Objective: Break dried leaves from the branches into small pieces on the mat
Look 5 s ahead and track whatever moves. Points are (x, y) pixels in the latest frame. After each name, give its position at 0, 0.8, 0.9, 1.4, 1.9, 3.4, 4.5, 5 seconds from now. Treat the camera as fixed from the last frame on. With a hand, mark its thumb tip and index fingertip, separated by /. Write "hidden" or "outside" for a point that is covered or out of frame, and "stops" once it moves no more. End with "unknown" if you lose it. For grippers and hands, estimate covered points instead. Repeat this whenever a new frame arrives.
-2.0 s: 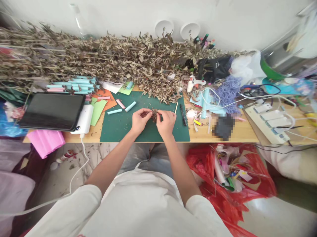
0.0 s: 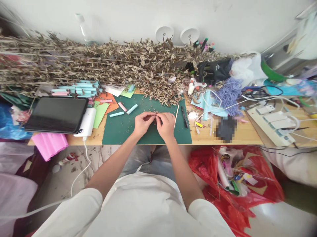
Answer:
right hand: (157, 117)/(156, 116) (161, 116)/(159, 116) (162, 115)/(160, 115) (157, 116)/(157, 117) (157, 118)/(156, 119) (160, 119)/(160, 121) (158, 117)/(156, 116) (159, 117)/(159, 118)

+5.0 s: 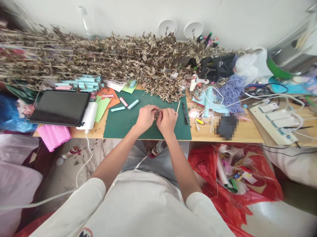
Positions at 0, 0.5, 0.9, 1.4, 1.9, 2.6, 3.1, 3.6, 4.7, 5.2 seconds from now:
left hand: (155, 111)/(160, 111) (157, 112)/(158, 110) (156, 114)/(159, 113) (158, 110)/(157, 108) (156, 112)/(157, 111) (161, 111)/(159, 109) (161, 113)/(159, 112) (158, 111)/(157, 109) (159, 110)/(158, 108) (156, 111)/(160, 111)

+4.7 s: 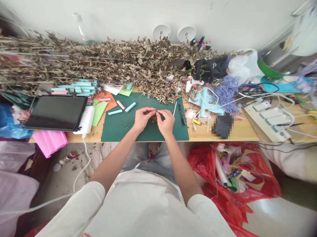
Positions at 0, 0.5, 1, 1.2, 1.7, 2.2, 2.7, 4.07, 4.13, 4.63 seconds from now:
left hand: (156, 112)/(155, 110) (153, 113)/(157, 113) (152, 109)/(153, 108) (155, 108)/(152, 106) (159, 112)/(155, 110) (157, 114)/(156, 112) (155, 113)/(157, 114) (144, 109)/(145, 113) (141, 108)/(143, 112) (139, 110)/(141, 113)
right hand: (158, 112)/(156, 113) (157, 115)/(156, 116) (158, 114)/(157, 115) (158, 113)/(156, 113) (158, 113)/(155, 110) (158, 113)/(155, 113) (159, 114)/(157, 115) (152, 115)/(156, 106) (148, 118)/(153, 105) (146, 112)/(148, 112)

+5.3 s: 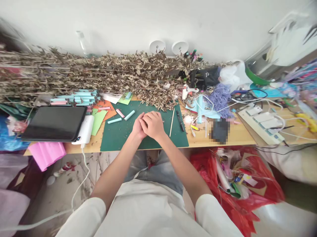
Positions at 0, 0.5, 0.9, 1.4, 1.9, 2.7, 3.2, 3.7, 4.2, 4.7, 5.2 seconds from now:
small clump of dried leaves: hidden (141, 122) (137, 122) (141, 121) (150, 120) hidden hidden hidden hidden (148, 117) hidden
left hand: (146, 114)/(149, 115) (140, 114)/(145, 113) (136, 113)/(139, 113) (138, 114)/(142, 112) (150, 112)/(153, 109) (150, 111)/(156, 107) (146, 109)/(154, 101) unknown
right hand: (142, 119)/(143, 121) (166, 114)/(163, 111) (159, 122)/(156, 121) (156, 116)/(152, 116) (156, 110)/(152, 108) (150, 110)/(148, 103) (147, 111)/(147, 99) (145, 111)/(145, 98) (146, 109)/(148, 97) (157, 104)/(156, 91) (141, 106)/(145, 93)

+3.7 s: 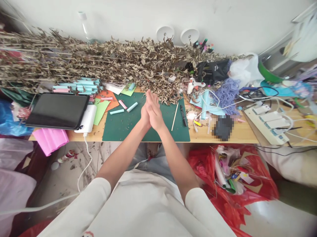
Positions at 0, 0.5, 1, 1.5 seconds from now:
right hand: (148, 102)/(148, 89) (148, 100)/(151, 88) (160, 95)/(160, 82) (144, 97)/(148, 83)

